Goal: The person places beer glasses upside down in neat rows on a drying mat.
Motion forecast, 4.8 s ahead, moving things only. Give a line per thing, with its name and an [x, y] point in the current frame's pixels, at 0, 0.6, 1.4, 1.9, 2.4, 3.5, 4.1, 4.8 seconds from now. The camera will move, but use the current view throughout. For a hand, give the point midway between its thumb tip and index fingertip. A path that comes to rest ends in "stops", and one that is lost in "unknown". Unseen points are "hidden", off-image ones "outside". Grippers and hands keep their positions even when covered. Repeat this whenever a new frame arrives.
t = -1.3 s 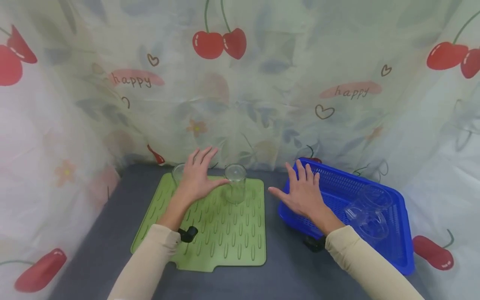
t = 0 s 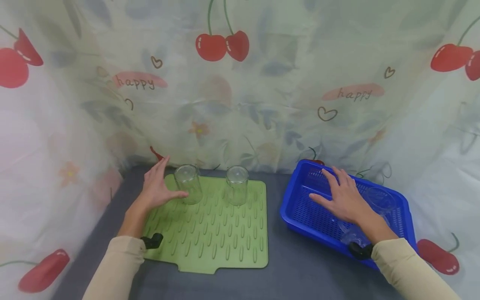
clear glass beer mug with handle: [374, 203] [374, 203] [374, 203] [374, 203] [374, 203] [362, 204] [354, 189] [340, 181]
left hand: [181, 173] [176, 187] [178, 199] stops
right hand: [315, 181] [329, 187] [348, 189] [357, 188] [361, 187] [358, 183] [356, 171] [343, 170]

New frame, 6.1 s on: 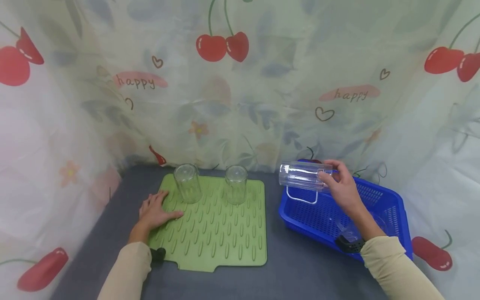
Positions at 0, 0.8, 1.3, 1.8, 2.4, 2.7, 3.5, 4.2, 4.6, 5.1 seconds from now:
clear glass beer mug with handle: [306, 176] [275, 184] [257, 190] [246, 195] [232, 199] [223, 205] [209, 210] stops
left hand: [178, 199] [178, 198] [178, 198] [178, 198] [178, 198] [178, 198] [179, 198] [170, 185] [172, 181] [196, 191]
right hand: [318, 167] [290, 173] [271, 179] [260, 182] [245, 187] [237, 191] [223, 198] stops

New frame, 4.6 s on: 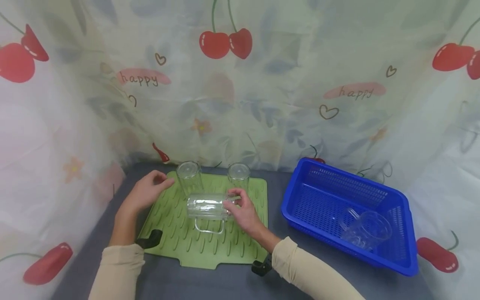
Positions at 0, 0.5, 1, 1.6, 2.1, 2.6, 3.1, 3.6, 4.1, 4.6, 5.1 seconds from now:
clear glass beer mug with handle: [212, 207] [210, 206] [208, 205] [208, 204] [200, 203] [192, 207] [190, 212] stops
left hand: [175, 179] [198, 188] [207, 193] [209, 192] [204, 188] [207, 195] [205, 201] [204, 203] [204, 205] [198, 188] [175, 169]
right hand: [226, 195] [225, 195] [223, 194] [223, 195] [218, 204] [226, 201] [246, 180] [252, 176] [255, 176] [259, 175] [270, 171]

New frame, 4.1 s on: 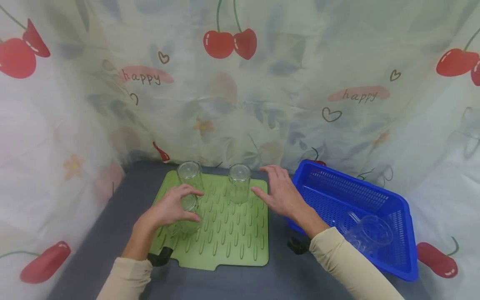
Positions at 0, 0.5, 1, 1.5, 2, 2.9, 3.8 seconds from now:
left hand: [204, 206] [198, 188] [176, 169] [173, 180] [174, 190] [175, 196] [176, 195]
right hand: [256, 177] [261, 176] [271, 172] [286, 172] [302, 174] [327, 180] [336, 196]

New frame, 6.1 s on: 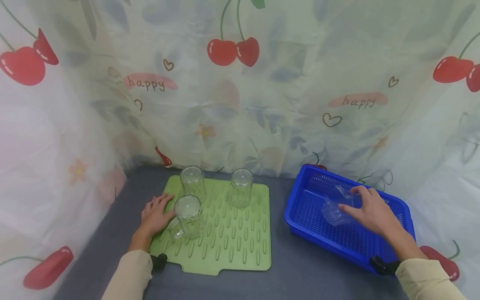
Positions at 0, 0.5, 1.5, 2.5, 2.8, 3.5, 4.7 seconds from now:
clear glass beer mug with handle: [342, 209] [323, 192] [297, 193] [271, 203] [268, 204] [257, 207] [252, 209]
left hand: [177, 200] [178, 200] [177, 200] [178, 200] [178, 200] [179, 200] [176, 171]
right hand: [340, 198] [330, 181] [307, 181] [281, 192] [278, 193] [267, 195] [262, 197]

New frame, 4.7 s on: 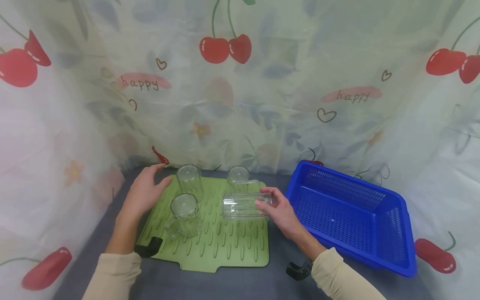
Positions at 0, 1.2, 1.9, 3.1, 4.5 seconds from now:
clear glass beer mug with handle: [247, 206] [246, 203] [244, 202] [238, 204] [239, 220]
left hand: [171, 170] [234, 184] [237, 188] [238, 189] [250, 208]
right hand: [258, 194] [257, 192] [257, 191] [249, 203] [269, 175]

